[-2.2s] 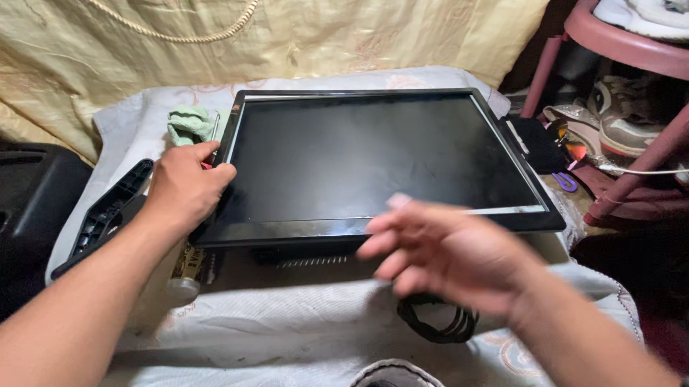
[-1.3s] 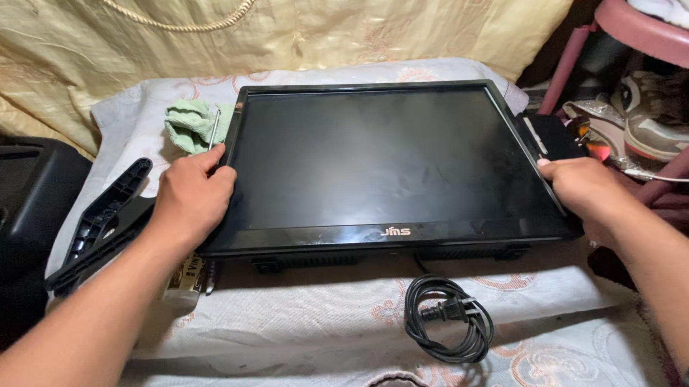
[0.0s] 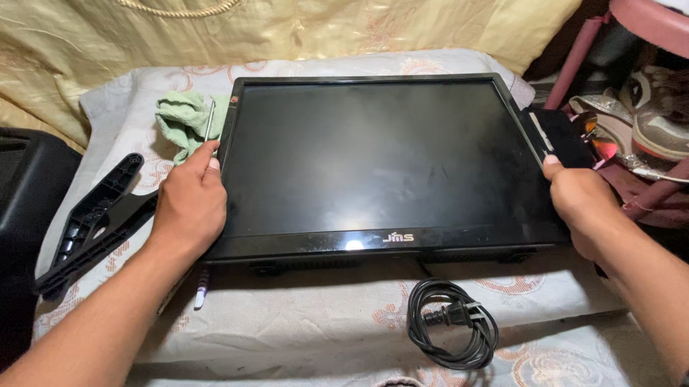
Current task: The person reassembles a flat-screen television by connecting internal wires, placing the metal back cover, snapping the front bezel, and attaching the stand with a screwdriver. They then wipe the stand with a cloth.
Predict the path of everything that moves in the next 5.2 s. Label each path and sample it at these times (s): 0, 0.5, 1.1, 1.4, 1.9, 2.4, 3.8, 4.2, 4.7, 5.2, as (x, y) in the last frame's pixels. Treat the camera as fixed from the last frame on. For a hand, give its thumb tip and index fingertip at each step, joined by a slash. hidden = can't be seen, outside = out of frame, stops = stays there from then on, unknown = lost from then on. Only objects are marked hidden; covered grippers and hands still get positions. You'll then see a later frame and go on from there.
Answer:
black flat-screen television: (382, 163) (381, 165) (384, 169) (387, 168) (386, 166) (387, 166) (373, 160) (365, 161) (369, 158) (369, 154)
left hand: (214, 163)/(217, 143) (225, 160)/(213, 137) (292, 235)/(316, 272) (306, 225)/(328, 257) (314, 230)/(329, 253) (305, 224)/(283, 263) (248, 233)/(208, 197) (250, 227)/(187, 156) (250, 227)/(219, 214) (239, 210)/(198, 206)
right hand: (547, 158)/(556, 185) (545, 174)/(543, 199) (530, 215)/(519, 232) (493, 220)/(470, 255) (475, 225)/(460, 246) (467, 231)/(463, 265) (353, 220)/(340, 254) (397, 213)/(395, 238) (399, 212)/(399, 234) (486, 200)/(476, 229)

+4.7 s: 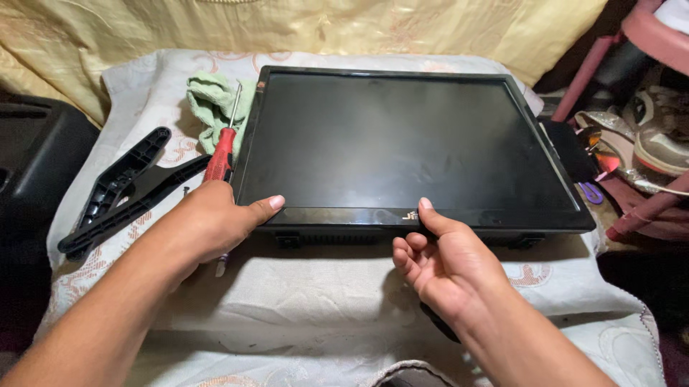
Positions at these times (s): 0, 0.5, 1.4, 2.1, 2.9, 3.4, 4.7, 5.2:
black flat-screen television: (398, 148) (398, 144) (402, 157) (402, 157) (401, 163) (401, 157) (397, 160) (407, 159)
left hand: (278, 205)/(245, 192) (269, 187)/(226, 182) (260, 120)/(268, 135) (263, 126)/(275, 140) (274, 99)/(279, 108) (267, 95)/(272, 102) (271, 72)/(274, 93) (269, 74)/(262, 101)
right hand: (422, 202)/(421, 224) (508, 196)/(495, 224) (540, 138)/(523, 157) (537, 140)/(522, 161) (522, 112)/(506, 130) (517, 105)/(503, 124) (472, 64)/(482, 64) (375, 65)/(401, 87)

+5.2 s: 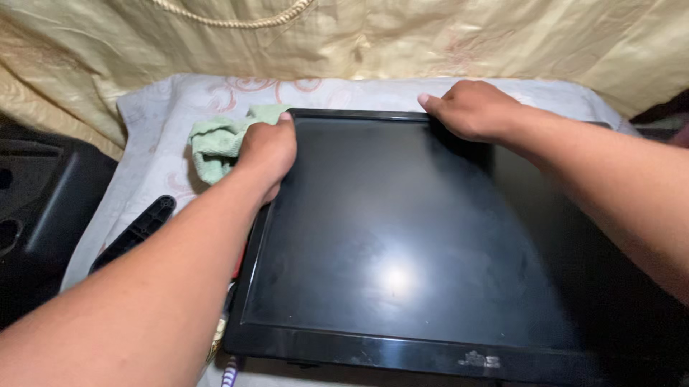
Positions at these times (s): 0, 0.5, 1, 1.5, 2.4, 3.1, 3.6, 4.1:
black flat-screen television: (458, 236) (463, 233) (460, 228) (459, 230) (474, 258) stops
black plastic TV stand leg: (131, 234) (131, 234) (131, 234) (131, 234) (131, 234) (131, 234) (131, 234) (65, 244)
left hand: (287, 112)/(279, 138) (301, 114)/(284, 141) (294, 114)/(288, 143) (299, 125)/(292, 143) (189, 171)/(192, 180) (104, 298)/(111, 286) (72, 291)/(41, 278) (40, 282)/(52, 283)
right hand: (425, 97)/(457, 124) (432, 107)/(451, 130) (351, 97)/(385, 122) (359, 101)/(385, 122) (488, 194)/(528, 155) outside/(405, 301) outside/(407, 305) outside/(402, 303)

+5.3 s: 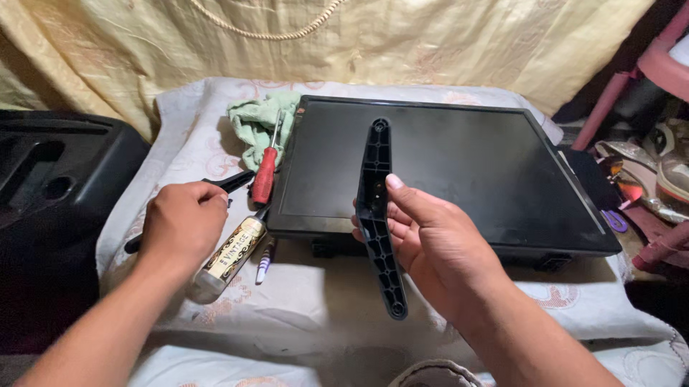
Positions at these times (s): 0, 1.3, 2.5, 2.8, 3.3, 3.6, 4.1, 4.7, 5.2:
black plastic TV stand leg: (372, 210) (369, 230) (364, 256) (365, 256) (375, 250) (371, 245) (336, 261) (287, 271) (268, 280)
left hand: (220, 199)/(221, 202) (355, 199)/(357, 203) (360, 237)/(362, 227) (364, 229)/(361, 221) (375, 220)/(374, 215) (368, 216)/(338, 205) (329, 252)/(337, 245) (269, 262)/(273, 249) (254, 266)/(268, 255)
right hand: (395, 180)/(371, 199) (389, 198)/(352, 211) (371, 229)/(351, 238) (370, 230)/(352, 237) (389, 228)/(362, 230) (385, 221)/(361, 224) (385, 238)/(358, 255) (396, 237)/(372, 271) (392, 221)/(357, 232)

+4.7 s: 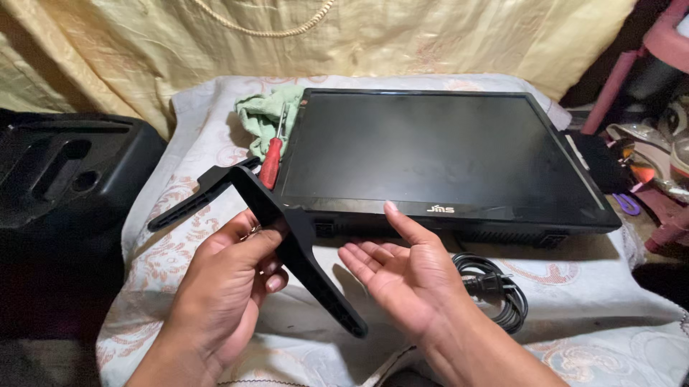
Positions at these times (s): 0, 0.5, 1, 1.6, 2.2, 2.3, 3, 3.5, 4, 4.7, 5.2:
black flat-screen television: (431, 156) (430, 150) (439, 132) (463, 91) (469, 81) (470, 81) (471, 86) (473, 86) (479, 93) (473, 100) (466, 101)
black plastic TV stand leg: (293, 242) (275, 250) (273, 202) (279, 145) (286, 100) (286, 98) (292, 107) (313, 108) (330, 114) (334, 123) (335, 128)
left hand: (275, 231)/(279, 220) (263, 235)/(275, 227) (264, 194)/(276, 177) (270, 134)/(283, 121) (283, 90)/(288, 88) (285, 90)/(286, 89) (287, 99)/(293, 102) (307, 92)/(304, 108) (332, 91)/(340, 76) (324, 106)/(336, 73) (328, 113)/(332, 84)
right hand: (394, 210)/(376, 249) (389, 194)/(359, 210) (370, 150)/(360, 156) (361, 99)/(346, 100) (350, 101)/(339, 114) (351, 102)/(339, 115) (355, 98)/(339, 110) (352, 99)/(338, 114) (361, 94)/(355, 101) (345, 108)/(330, 114) (346, 115)/(329, 125)

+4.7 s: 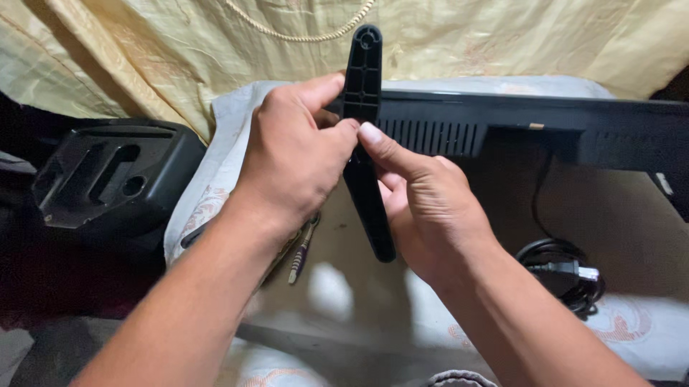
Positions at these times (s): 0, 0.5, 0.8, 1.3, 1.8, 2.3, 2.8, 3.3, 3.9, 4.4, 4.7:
black flat-screen television: (527, 120) (517, 120) (515, 123) (515, 124) (511, 125) (513, 127) (508, 123) (500, 124) (509, 125) (498, 134) (504, 137)
black plastic TV stand leg: (361, 145) (363, 150) (363, 153) (358, 159) (363, 165) (364, 165) (360, 168) (360, 169) (360, 163) (357, 168) (360, 173)
red-handled screwdriver: (300, 177) (300, 177) (300, 177) (300, 177) (300, 177) (300, 177) (300, 177) (304, 158) (262, 164) (214, 228) (255, 235)
left hand: (350, 127)/(365, 90) (355, 134)/(360, 102) (357, 137)/(371, 97) (352, 139)/(360, 102) (356, 146)/(358, 110) (357, 151)/(352, 118) (282, 144)/(293, 146) (313, 183)/(293, 184) (239, 165)/(253, 176) (185, 263)/(199, 259) (243, 260)/(254, 255)
right hand: (373, 131)/(357, 135) (375, 136)/(357, 145) (377, 138)/(368, 139) (370, 145)/(363, 146) (379, 147)/(366, 159) (378, 146)/(363, 161) (375, 148)/(357, 168) (374, 149)/(356, 171) (374, 141)/(357, 156) (368, 147)/(358, 160) (371, 152)/(360, 164)

